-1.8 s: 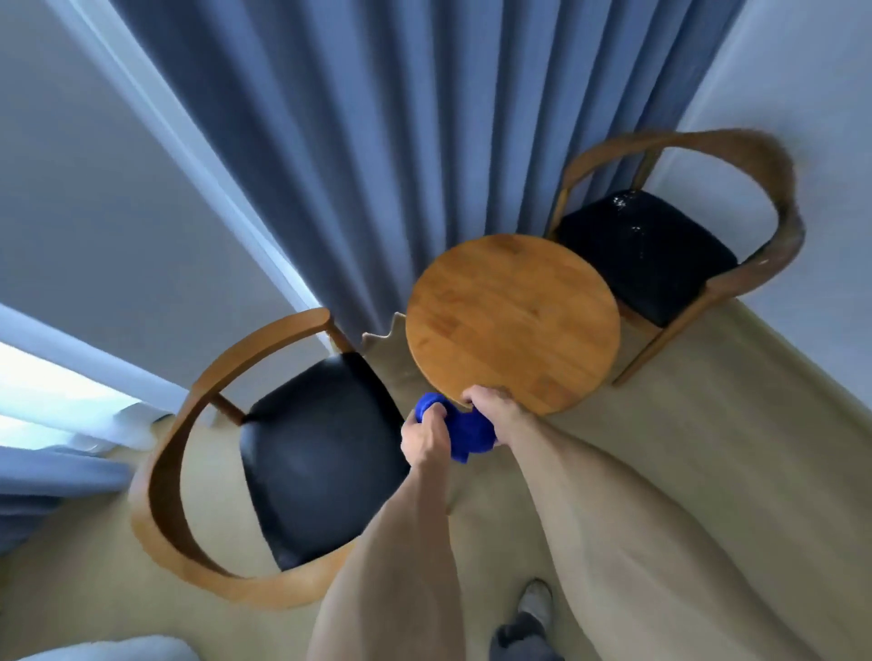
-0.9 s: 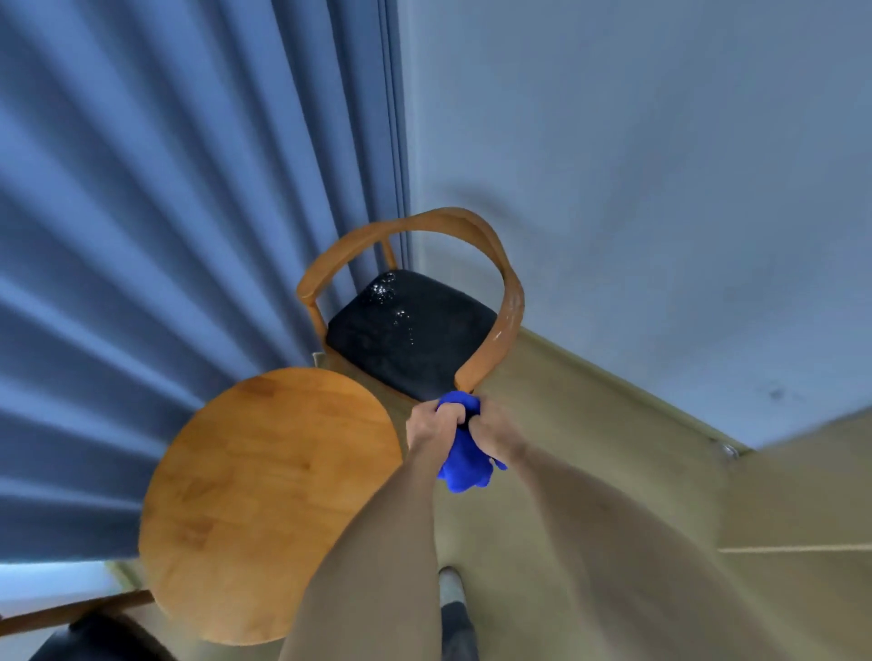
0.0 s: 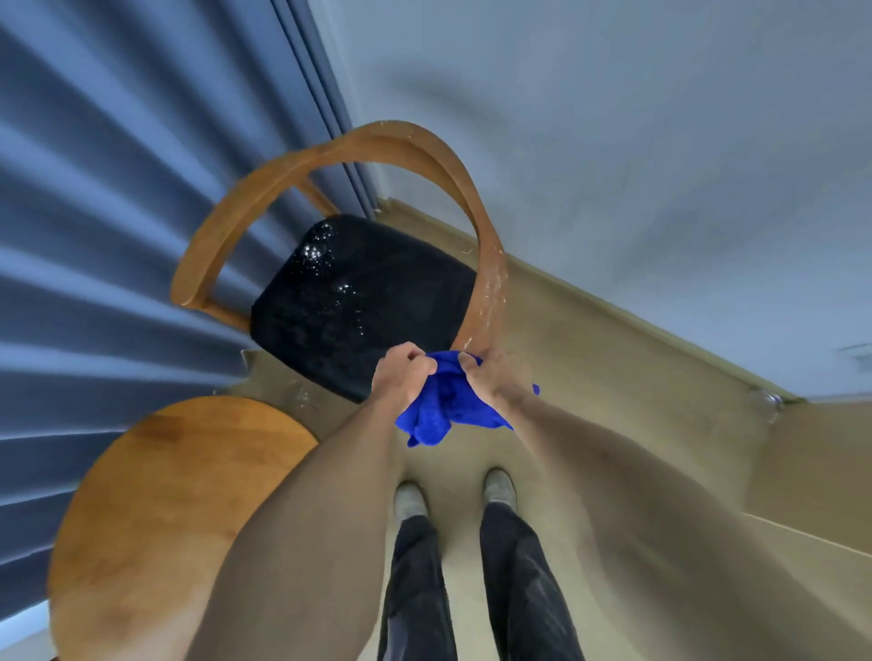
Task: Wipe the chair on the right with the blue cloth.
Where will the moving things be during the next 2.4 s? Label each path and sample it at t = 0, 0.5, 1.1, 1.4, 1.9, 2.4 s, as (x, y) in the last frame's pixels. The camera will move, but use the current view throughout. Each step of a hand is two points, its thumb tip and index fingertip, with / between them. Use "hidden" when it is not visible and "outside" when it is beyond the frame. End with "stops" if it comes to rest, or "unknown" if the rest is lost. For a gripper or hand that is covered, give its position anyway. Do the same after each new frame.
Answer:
blue cloth: (447, 395) (432, 376) (468, 315) (483, 266) (441, 184) (431, 161)
left hand: (429, 368)/(429, 368) (364, 350)/(359, 348) (394, 362)/(371, 369) (397, 355)/(377, 363) (392, 340)/(371, 358) (388, 335)/(372, 357)
right hand: (465, 352)/(470, 368) (408, 355)/(481, 356) (455, 296)/(513, 279) (467, 251)/(511, 224) (426, 161)/(465, 145) (400, 141)/(432, 115)

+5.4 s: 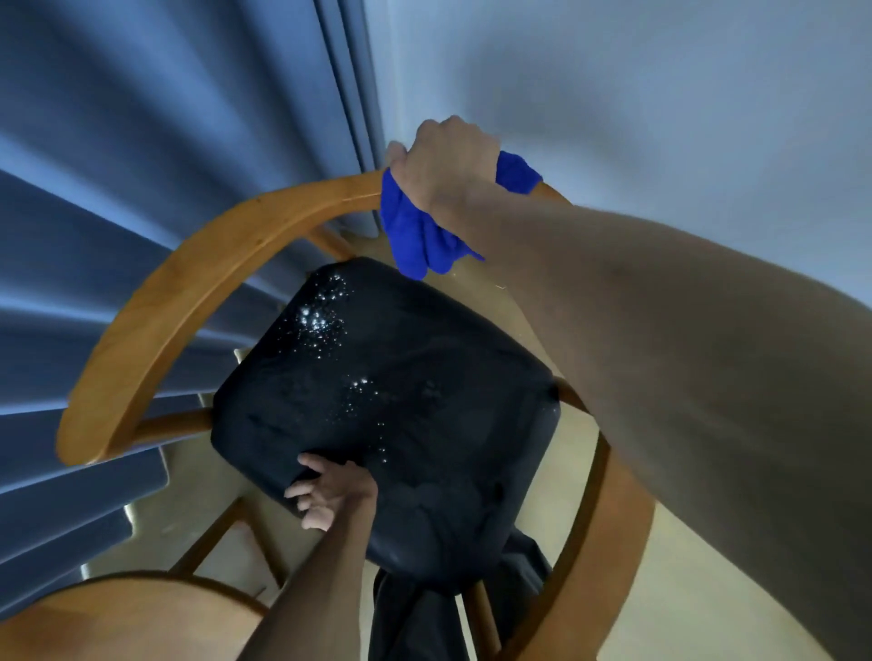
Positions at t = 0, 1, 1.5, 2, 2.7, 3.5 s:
blue cloth: (436, 218) (603, 394) (596, 535) outside (554, 647) outside
left hand: (347, 465)/(297, 457) (435, 526)/(407, 491) (464, 628)/(448, 597) outside (524, 658)/(512, 632) (393, 651)/(395, 634)
right hand: (408, 140)/(430, 168) (630, 373)/(634, 388) (636, 549)/(631, 544) outside (653, 587)/(635, 575) outside/(495, 634)

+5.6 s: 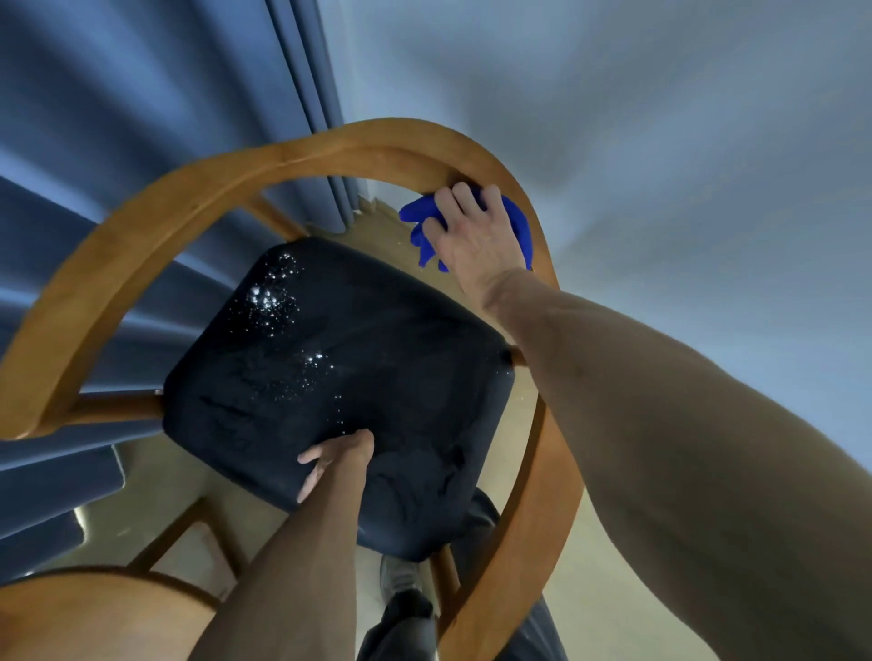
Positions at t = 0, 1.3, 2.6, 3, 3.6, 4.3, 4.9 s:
blue cloth: (463, 229) (109, 411) (284, 263) (264, 282) (191, 358) (342, 262) (298, 275)
left hand: (363, 439)/(311, 456) (266, 498)/(274, 497) (249, 438)/(207, 454) (242, 443)/(205, 454) (256, 440)/(224, 448) (258, 442)/(216, 456) (255, 460)/(227, 465)
right hand: (472, 258)/(451, 229) (117, 388)/(90, 378) (305, 286)/(280, 261) (238, 301)/(248, 275) (200, 370)/(181, 349) (336, 255)/(349, 237) (282, 297)/(293, 256)

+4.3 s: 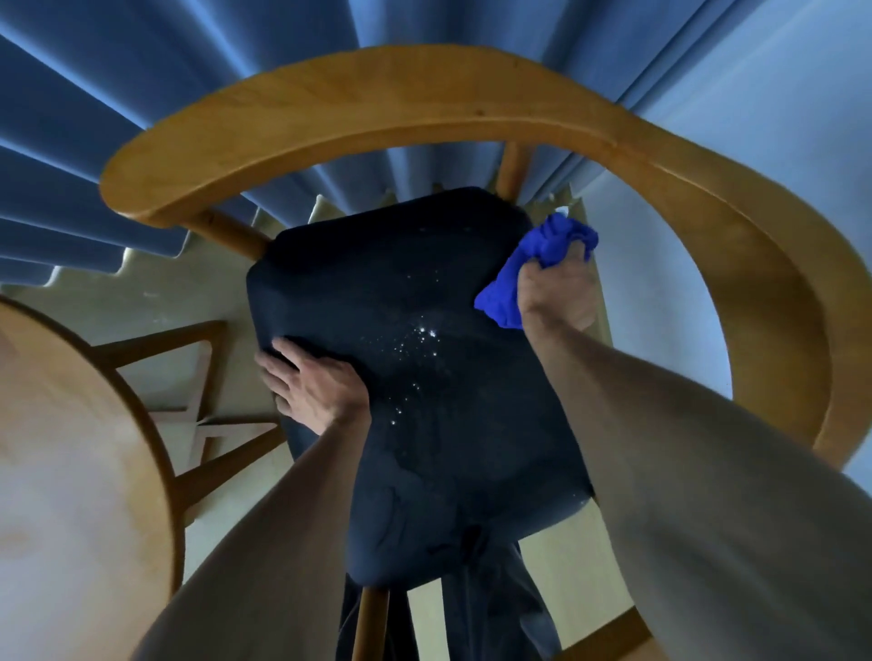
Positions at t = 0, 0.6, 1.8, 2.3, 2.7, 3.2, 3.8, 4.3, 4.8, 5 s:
blue cloth: (535, 267) (487, 246) (562, 308) (364, 357) (312, 382) (571, 399) (288, 324) (262, 371) (366, 573) (373, 543)
left hand: (317, 363)/(273, 343) (303, 382)/(276, 361) (319, 434)/(282, 420) (292, 488)/(277, 458) (281, 521)/(265, 509) (305, 496)/(308, 483) (296, 498)/(307, 482) (269, 503)/(261, 486) (272, 564)/(252, 535) (288, 532)/(270, 506)
right hand: (539, 258)/(564, 248) (455, 255)/(498, 222) (540, 320)/(572, 293) (326, 378)/(363, 345) (325, 417)/(311, 384) (566, 394)/(603, 376) (285, 346)/(290, 296) (278, 387)/(249, 351) (384, 604)/(357, 565) (389, 562)/(365, 527)

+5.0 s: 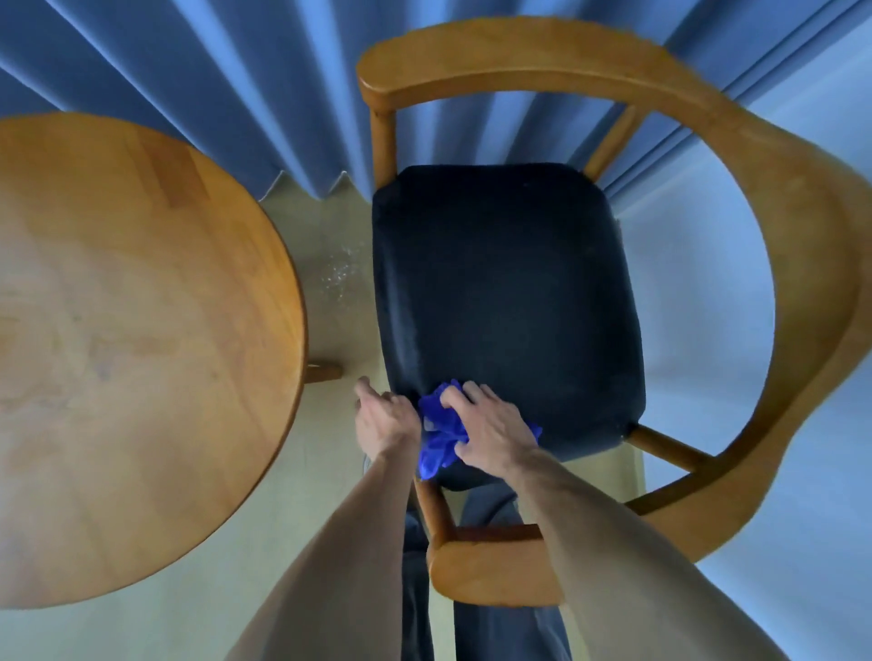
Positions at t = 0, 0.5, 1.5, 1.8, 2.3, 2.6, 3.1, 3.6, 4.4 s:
blue cloth: (450, 428) (517, 279) (616, 285) (620, 383) (519, 412) (511, 409) (513, 396) stops
left hand: (384, 400)/(364, 382) (450, 315)/(429, 280) (498, 305)/(480, 282) (509, 342)/(501, 323) (481, 395)/(480, 371) (464, 430)/(466, 397) (444, 598)/(423, 578) (480, 564)/(464, 541) (376, 609)/(377, 584)
right hand: (464, 443)/(450, 407) (524, 287)/(538, 255) (619, 279)/(635, 269) (633, 377)/(657, 380) (519, 396)/(557, 398) (574, 401)/(577, 406) (684, 573)/(675, 567) (562, 600)/(565, 581) (485, 604)/(504, 559)

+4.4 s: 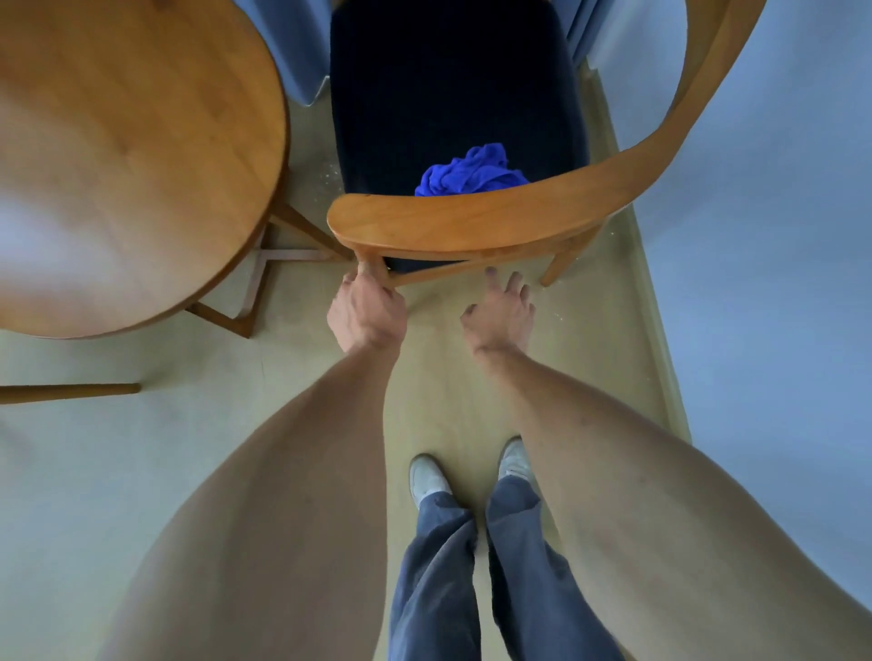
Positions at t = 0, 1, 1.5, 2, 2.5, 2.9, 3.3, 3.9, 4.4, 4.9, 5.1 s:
blue cloth: (469, 174) (475, 183) (509, 166) (536, 183) (422, 230) (522, 208) (560, 211) (479, 210) (378, 206) (421, 220) (476, 226)
left hand: (374, 289)/(376, 284) (418, 298)/(364, 290) (442, 274)/(423, 243) (434, 297)/(421, 260) (394, 338)/(369, 321) (426, 328)/(403, 305) (436, 319)/(401, 300) (390, 316)/(349, 302) (391, 317)/(364, 289) (409, 333)/(380, 305) (436, 327)/(408, 296)
right hand: (480, 311)/(494, 273) (446, 238)/(472, 205) (502, 229)/(530, 205) (523, 235)/(540, 229) (402, 291)/(418, 288) (506, 269)/(523, 265) (536, 271)/(557, 264) (453, 279)/(459, 268) (387, 246)/(368, 245) (457, 272)/(437, 258) (523, 282)/(511, 270)

